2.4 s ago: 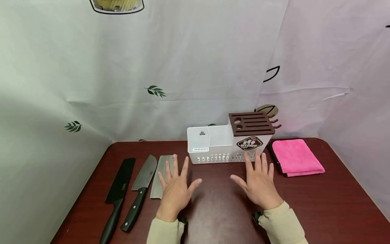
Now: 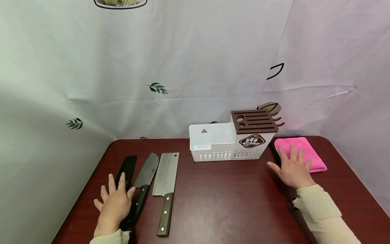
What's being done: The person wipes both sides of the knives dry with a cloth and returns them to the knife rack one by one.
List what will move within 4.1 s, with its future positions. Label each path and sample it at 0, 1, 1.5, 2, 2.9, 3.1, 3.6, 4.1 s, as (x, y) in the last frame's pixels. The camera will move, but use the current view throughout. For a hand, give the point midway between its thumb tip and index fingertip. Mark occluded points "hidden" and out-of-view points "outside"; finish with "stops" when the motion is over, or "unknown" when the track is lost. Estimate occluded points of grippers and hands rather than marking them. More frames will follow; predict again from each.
all-black kitchen knife: (126, 171) (126, 171) (126, 171) (128, 186) (129, 185) (128, 185) (127, 185) (128, 180)
left hand: (124, 182) (113, 202) (112, 208) (110, 219) (112, 217) (113, 212) (112, 212) (112, 206)
right hand: (273, 155) (282, 153) (282, 154) (281, 154) (284, 153) (283, 154) (287, 153) (296, 151)

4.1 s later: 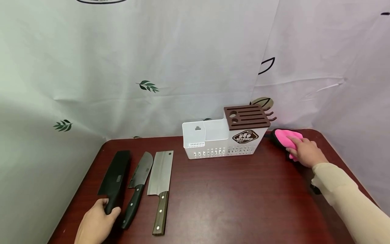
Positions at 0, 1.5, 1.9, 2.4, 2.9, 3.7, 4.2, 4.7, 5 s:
all-black kitchen knife: (112, 186) (138, 165) (154, 163) (176, 169) (194, 178) (202, 178) (205, 178) (205, 186) (200, 194)
pink cloth with black trim: (288, 142) (298, 129) (276, 136) (251, 148) (236, 151) (230, 156) (229, 157) (217, 167) (210, 170)
left hand: (106, 208) (128, 193) (142, 194) (160, 201) (173, 208) (182, 208) (185, 207) stops
right hand: (289, 145) (298, 133) (277, 143) (253, 154) (239, 161) (231, 164) (229, 166) (214, 176) (203, 182)

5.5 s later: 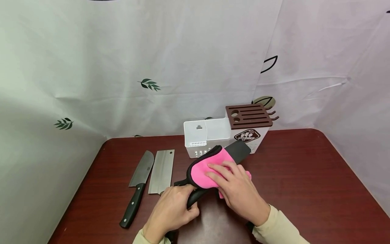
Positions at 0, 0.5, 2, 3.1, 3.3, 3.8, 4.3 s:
all-black kitchen knife: (202, 192) (206, 186) (212, 175) (205, 186) (200, 190) (203, 184) (208, 176)
pink cloth with black trim: (213, 169) (216, 165) (236, 154) (216, 166) (215, 168) (221, 165) (230, 157)
left hand: (189, 205) (191, 201) (191, 203) (190, 203) (189, 202) stops
right hand: (211, 181) (212, 174) (231, 160) (210, 177) (210, 180) (215, 177) (225, 167)

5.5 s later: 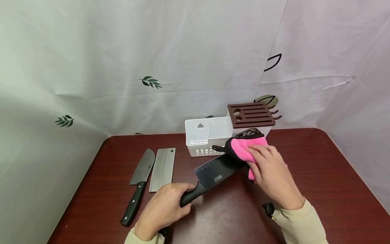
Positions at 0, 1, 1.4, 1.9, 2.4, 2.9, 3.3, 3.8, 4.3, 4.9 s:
all-black kitchen knife: (211, 175) (209, 172) (208, 171) (207, 176) (209, 176) (208, 174) (210, 176) (210, 177) (208, 183) (206, 187)
pink cloth with black trim: (247, 150) (250, 146) (250, 146) (250, 146) (247, 148) (244, 149) (242, 153) (233, 157) (222, 165) (220, 170)
left hand: (189, 200) (186, 192) (185, 190) (183, 192) (185, 188) stops
right hand: (247, 157) (249, 153) (249, 152) (248, 152) (246, 153) (244, 155) (238, 157) (228, 164) (216, 173) (216, 181)

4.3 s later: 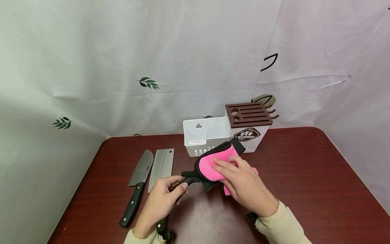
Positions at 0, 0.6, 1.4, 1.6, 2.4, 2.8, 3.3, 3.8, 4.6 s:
all-black kitchen knife: (207, 183) (204, 187) (208, 175) (208, 175) (211, 179) (211, 181) (211, 187) (238, 150) (207, 177)
pink cloth with black trim: (220, 165) (218, 170) (235, 157) (239, 154) (235, 154) (224, 160) (218, 168) (219, 172) (231, 161)
right hand: (214, 173) (214, 181) (232, 163) (235, 160) (230, 160) (218, 168) (213, 178) (216, 183) (229, 170)

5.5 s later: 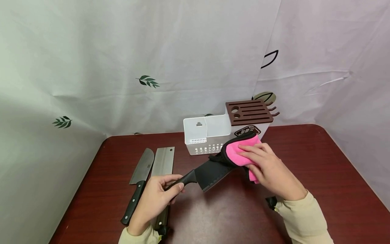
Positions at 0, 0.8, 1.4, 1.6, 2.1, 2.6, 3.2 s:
all-black kitchen knife: (208, 174) (201, 174) (192, 164) (186, 157) (184, 129) (196, 107) (207, 100)
pink cloth with black trim: (243, 151) (250, 153) (267, 157) (273, 157) (282, 156) (285, 158) (287, 159)
left hand: (182, 185) (171, 186) (159, 177) (153, 170) (151, 139) (166, 109) (182, 97)
right hand: (242, 157) (250, 159) (267, 162) (273, 162) (279, 160) (282, 163) (284, 163)

